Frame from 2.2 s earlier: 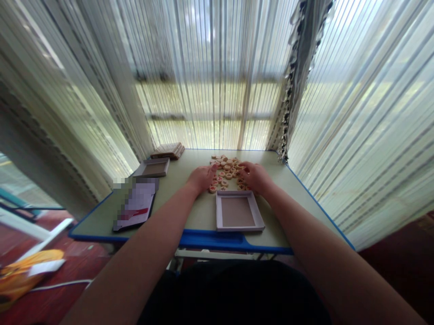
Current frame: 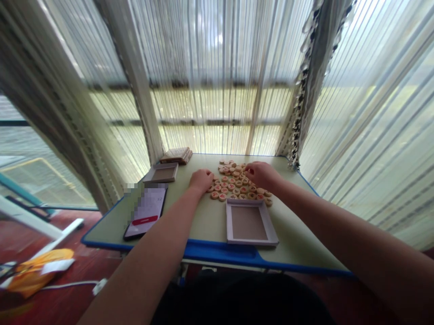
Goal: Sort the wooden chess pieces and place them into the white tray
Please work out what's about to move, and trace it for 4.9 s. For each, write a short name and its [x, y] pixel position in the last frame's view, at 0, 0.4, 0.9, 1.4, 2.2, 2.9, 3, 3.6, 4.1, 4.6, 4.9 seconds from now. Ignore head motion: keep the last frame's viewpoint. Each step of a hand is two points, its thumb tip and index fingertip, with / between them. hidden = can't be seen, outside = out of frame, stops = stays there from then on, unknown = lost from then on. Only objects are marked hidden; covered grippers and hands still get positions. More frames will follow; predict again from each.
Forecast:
right hand: [246, 174]/[245, 174] [235, 168]/[235, 168] [237, 174]/[237, 173] [238, 176]/[236, 175] [221, 175]/[220, 175] [227, 169]/[227, 164] [223, 172]/[223, 165] [233, 169]/[231, 169] [239, 173]/[233, 170] [234, 177]/[238, 177] [233, 173]/[230, 173]

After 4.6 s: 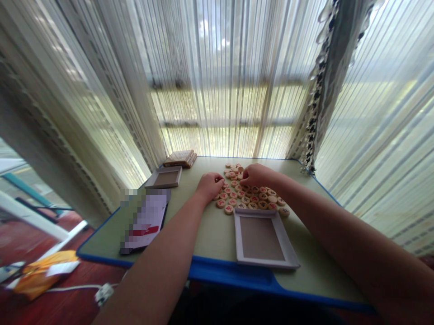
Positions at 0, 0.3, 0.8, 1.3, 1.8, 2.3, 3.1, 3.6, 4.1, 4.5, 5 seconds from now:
pile of round wooden chess pieces: [247, 192] [247, 192] [247, 192] [247, 192] [247, 192] [247, 192] [247, 192] [247, 192] [239, 194] stops
left hand: [223, 180]/[224, 181] [222, 180]/[224, 181] [222, 180]/[223, 181] [222, 180]/[223, 180] [223, 179]/[223, 180] [223, 180]/[223, 181] [223, 180]/[223, 181] [223, 180]/[223, 181] [228, 176]/[229, 172] [228, 176]/[222, 179] [224, 172]/[223, 172]
right hand: [241, 182]/[245, 183] [240, 179]/[237, 178] [243, 185]/[241, 184] [240, 180]/[237, 180] [241, 178]/[240, 176] [238, 176]/[237, 176] [239, 176]/[236, 176] [234, 178]/[235, 175] [234, 178]/[233, 175] [241, 178]/[234, 173] [235, 177]/[231, 177]

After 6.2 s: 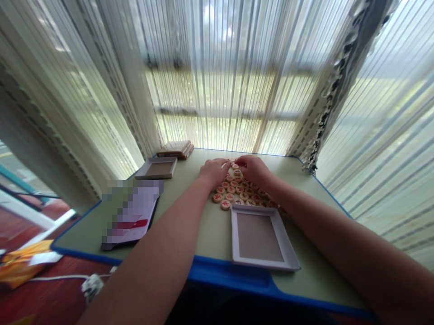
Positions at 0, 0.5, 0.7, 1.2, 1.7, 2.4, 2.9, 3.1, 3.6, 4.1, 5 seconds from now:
pile of round wooden chess pieces: [239, 190] [249, 185] stops
left hand: [231, 164]/[227, 165] [223, 169]/[223, 166] [223, 169]/[226, 168] [216, 169]/[224, 165] [218, 168]/[224, 166] [218, 165]/[223, 164] [221, 165]/[225, 166] stops
right hand: [241, 167]/[234, 165] [255, 163]/[253, 159] [255, 168]/[251, 162] [260, 176]/[256, 155] [262, 171]/[261, 165] [271, 169]/[271, 167] [270, 169]/[271, 165] [271, 169]/[269, 167] [273, 177]/[268, 175] [278, 175]/[269, 171] [280, 173]/[274, 170]

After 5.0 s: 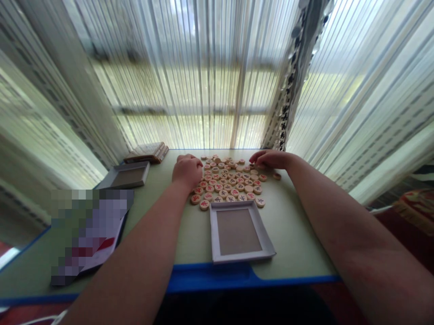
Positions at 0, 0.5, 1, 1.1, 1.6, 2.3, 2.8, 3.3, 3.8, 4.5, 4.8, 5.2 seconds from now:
left hand: [199, 166]/[202, 167] [200, 166]/[203, 166] [203, 170]/[206, 170] [202, 171]/[206, 170] [204, 170]/[207, 170] [219, 176]/[209, 162] [233, 200]/[222, 168] [227, 194]/[217, 168] [215, 198]/[206, 166] [226, 180]/[215, 165] [224, 179]/[215, 165] [223, 177]/[215, 164]
right hand: [256, 165]/[251, 163] [246, 179]/[244, 178] [250, 189]/[246, 187] [250, 190]/[246, 186] [247, 190]/[246, 187] [244, 190]/[248, 169] [239, 187]/[241, 164] [244, 184]/[242, 174] [247, 199]/[248, 198] [281, 179]/[279, 178] [273, 175]/[268, 173] [264, 174]/[265, 165]

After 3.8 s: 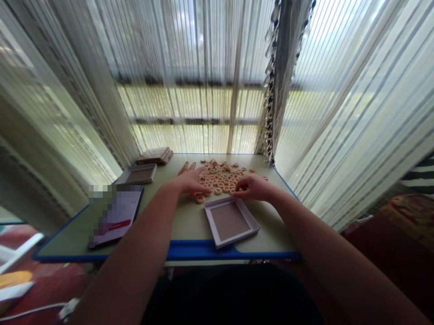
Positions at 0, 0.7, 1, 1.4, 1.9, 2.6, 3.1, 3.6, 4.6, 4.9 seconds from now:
left hand: [210, 194]/[204, 167] [220, 179]/[212, 167] [218, 179]/[211, 167] [217, 177]/[212, 166] [209, 178]/[210, 167] [208, 177]/[213, 169] [208, 177]/[211, 169] [208, 177]/[211, 170] [211, 176]/[213, 173] [211, 176]/[212, 173]
right hand: [235, 195]/[238, 194] [267, 180]/[267, 179] [261, 177]/[258, 175] [254, 176]/[256, 168] [251, 173]/[248, 172] [256, 172]/[252, 168] [258, 172]/[252, 166] [245, 176]/[242, 176] [246, 176]/[245, 176] [242, 179]/[244, 179]

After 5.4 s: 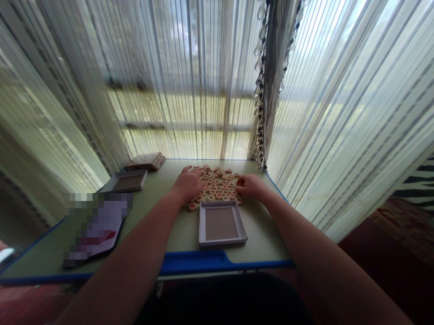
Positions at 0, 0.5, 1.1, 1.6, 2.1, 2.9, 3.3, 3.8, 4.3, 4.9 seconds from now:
left hand: [203, 182]/[206, 173] [203, 181]/[205, 172] [202, 180]/[202, 167] [203, 179]/[194, 172] [182, 168]/[176, 177] [180, 168]/[184, 171] [183, 170]/[186, 171] [185, 171]/[187, 170] [186, 167]/[186, 172] [184, 164]/[187, 174]
right hand: [238, 188]/[238, 186] [237, 183]/[236, 184] [239, 181]/[237, 183] [224, 182]/[222, 177] [234, 176]/[233, 176] [220, 171]/[222, 170] [219, 175]/[221, 173] [223, 179]/[223, 176] [223, 178]/[229, 177] [226, 174]/[226, 172]

